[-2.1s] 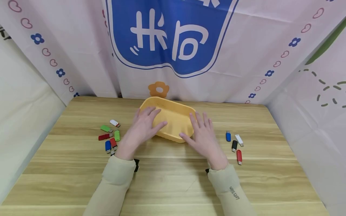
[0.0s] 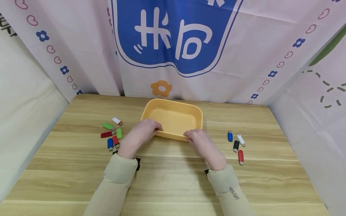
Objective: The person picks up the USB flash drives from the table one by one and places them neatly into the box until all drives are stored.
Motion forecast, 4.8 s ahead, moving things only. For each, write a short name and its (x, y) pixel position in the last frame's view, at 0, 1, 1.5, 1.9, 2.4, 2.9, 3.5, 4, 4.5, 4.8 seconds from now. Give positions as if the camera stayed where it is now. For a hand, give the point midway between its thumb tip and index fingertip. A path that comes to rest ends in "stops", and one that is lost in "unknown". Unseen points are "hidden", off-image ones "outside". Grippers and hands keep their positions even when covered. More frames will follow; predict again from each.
yellow plastic box: (172, 119) (176, 121) (179, 123) stops
left hand: (156, 133) (161, 137) (164, 139) (166, 139) (153, 122) (121, 119) (113, 130) (115, 133) stops
right hand: (180, 137) (185, 140) (187, 140) stops

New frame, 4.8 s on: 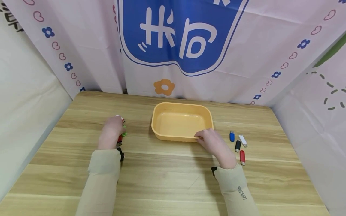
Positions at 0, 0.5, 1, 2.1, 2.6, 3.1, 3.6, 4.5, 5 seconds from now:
green USB flash drive: (124, 131) (129, 127) (134, 116) (143, 109) (152, 107) (160, 113) (161, 115) (163, 118) (163, 121)
left hand: (119, 130) (124, 128) (129, 117) (140, 107) (149, 107) (158, 113) (159, 116) stops

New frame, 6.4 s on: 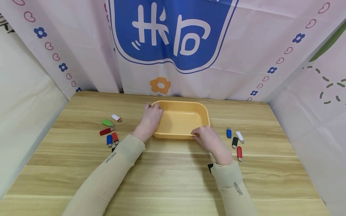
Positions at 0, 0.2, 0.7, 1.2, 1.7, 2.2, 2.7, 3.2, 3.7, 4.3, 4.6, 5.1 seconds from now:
left hand: (154, 115) (154, 115) (153, 116) (154, 115) (153, 117) (155, 117) (166, 122) (165, 125) (137, 121) (114, 143) (110, 150) (113, 151)

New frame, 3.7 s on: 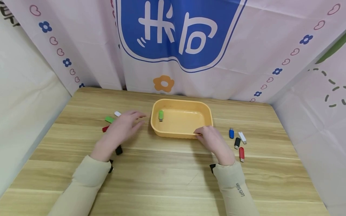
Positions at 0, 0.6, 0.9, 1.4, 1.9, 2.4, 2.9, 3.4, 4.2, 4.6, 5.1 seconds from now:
black USB flash drive: (118, 150) (118, 150) (118, 150) (120, 147) (120, 147) (122, 148) (126, 143) (136, 127) (153, 117) (160, 116) (164, 115)
left hand: (141, 119) (117, 141) (113, 147) (115, 148) (115, 147) (117, 148) (121, 145) (135, 126) (151, 117) (159, 117) (162, 116)

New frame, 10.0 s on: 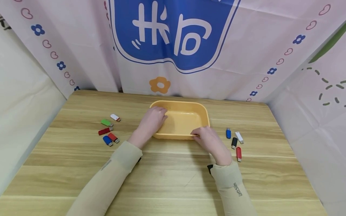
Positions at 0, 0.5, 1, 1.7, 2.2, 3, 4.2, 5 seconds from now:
red USB flash drive: (114, 138) (114, 138) (114, 138) (114, 138) (114, 139) (117, 133) (124, 117) (131, 111)
left hand: (162, 115) (163, 124) (134, 120) (111, 134) (114, 136) (115, 135) (126, 121) (131, 113)

